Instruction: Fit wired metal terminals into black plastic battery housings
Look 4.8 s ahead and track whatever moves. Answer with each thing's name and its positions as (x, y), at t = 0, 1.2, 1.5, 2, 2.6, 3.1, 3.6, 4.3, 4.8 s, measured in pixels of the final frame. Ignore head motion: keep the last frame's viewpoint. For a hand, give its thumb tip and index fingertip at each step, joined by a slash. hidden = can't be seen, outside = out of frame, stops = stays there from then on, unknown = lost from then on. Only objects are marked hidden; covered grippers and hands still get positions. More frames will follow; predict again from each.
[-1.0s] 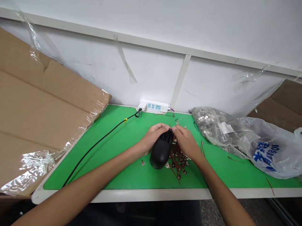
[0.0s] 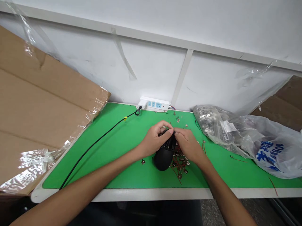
black plastic battery housing: (165, 151) (178, 124) (177, 112) (183, 116) (182, 117) (179, 117) (177, 119) (172, 122) (173, 122)
left hand: (175, 130)/(172, 131) (164, 123)/(165, 123) (169, 122)/(171, 117) (172, 128)/(175, 120) (172, 130)/(174, 123) (172, 130)/(174, 125) (174, 127)/(173, 130) (171, 124)/(167, 136) (166, 130)/(167, 114)
right hand: (175, 133)/(179, 140) (186, 129)/(188, 113) (187, 124)/(185, 126) (177, 133)/(174, 129) (175, 134)/(172, 130) (174, 134)/(172, 135) (176, 128)/(174, 135) (174, 125)/(176, 138) (175, 128)/(175, 136)

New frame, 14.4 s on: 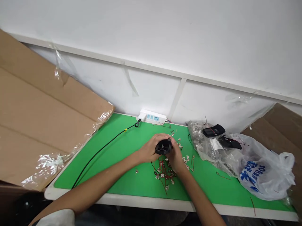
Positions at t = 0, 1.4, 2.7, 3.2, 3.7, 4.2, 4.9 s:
black plastic battery housing: (163, 147) (171, 144) (170, 149) (170, 150) (171, 154) stops
left hand: (165, 153)/(169, 139) (168, 145)/(168, 144) (168, 148)/(168, 148) (171, 149)/(171, 143) (172, 153)/(175, 153) (172, 154)/(174, 154) (173, 154)/(173, 155)
right hand: (171, 140)/(166, 137) (182, 136)/(176, 136) (179, 143)/(173, 143) (183, 140)/(172, 141) (182, 137)/(171, 143) (177, 137)/(168, 145) unknown

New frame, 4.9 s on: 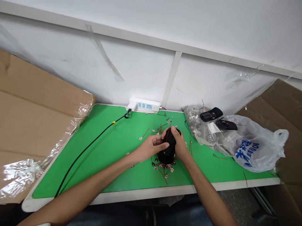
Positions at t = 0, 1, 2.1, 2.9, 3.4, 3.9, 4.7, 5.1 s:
black plastic battery housing: (168, 146) (158, 135) (162, 140) (159, 153) (153, 147) (154, 149) (155, 151) (155, 152)
left hand: (170, 145)/(170, 144) (158, 137)/(162, 128) (161, 155)/(149, 130) (165, 156)/(164, 144) (159, 155)/(163, 148) (141, 134)/(165, 145) (144, 139)/(168, 149) (145, 140)/(169, 147)

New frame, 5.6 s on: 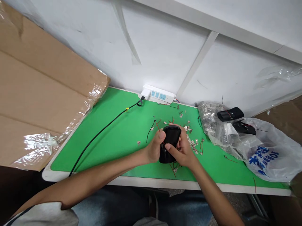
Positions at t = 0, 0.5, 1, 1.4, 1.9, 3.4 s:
black plastic battery housing: (169, 144) (174, 161) (175, 166) (170, 136) (165, 126) (166, 130)
left hand: (165, 132)/(183, 142) (171, 178)/(187, 167) (170, 190)/(187, 168) (160, 136)/(176, 128) (153, 116)/(169, 121) (163, 138)/(173, 126)
right hand: (166, 147)/(170, 126) (163, 172)/(173, 138) (169, 170)/(178, 144) (167, 144)/(186, 127) (168, 134)/(167, 129) (163, 136)/(162, 138)

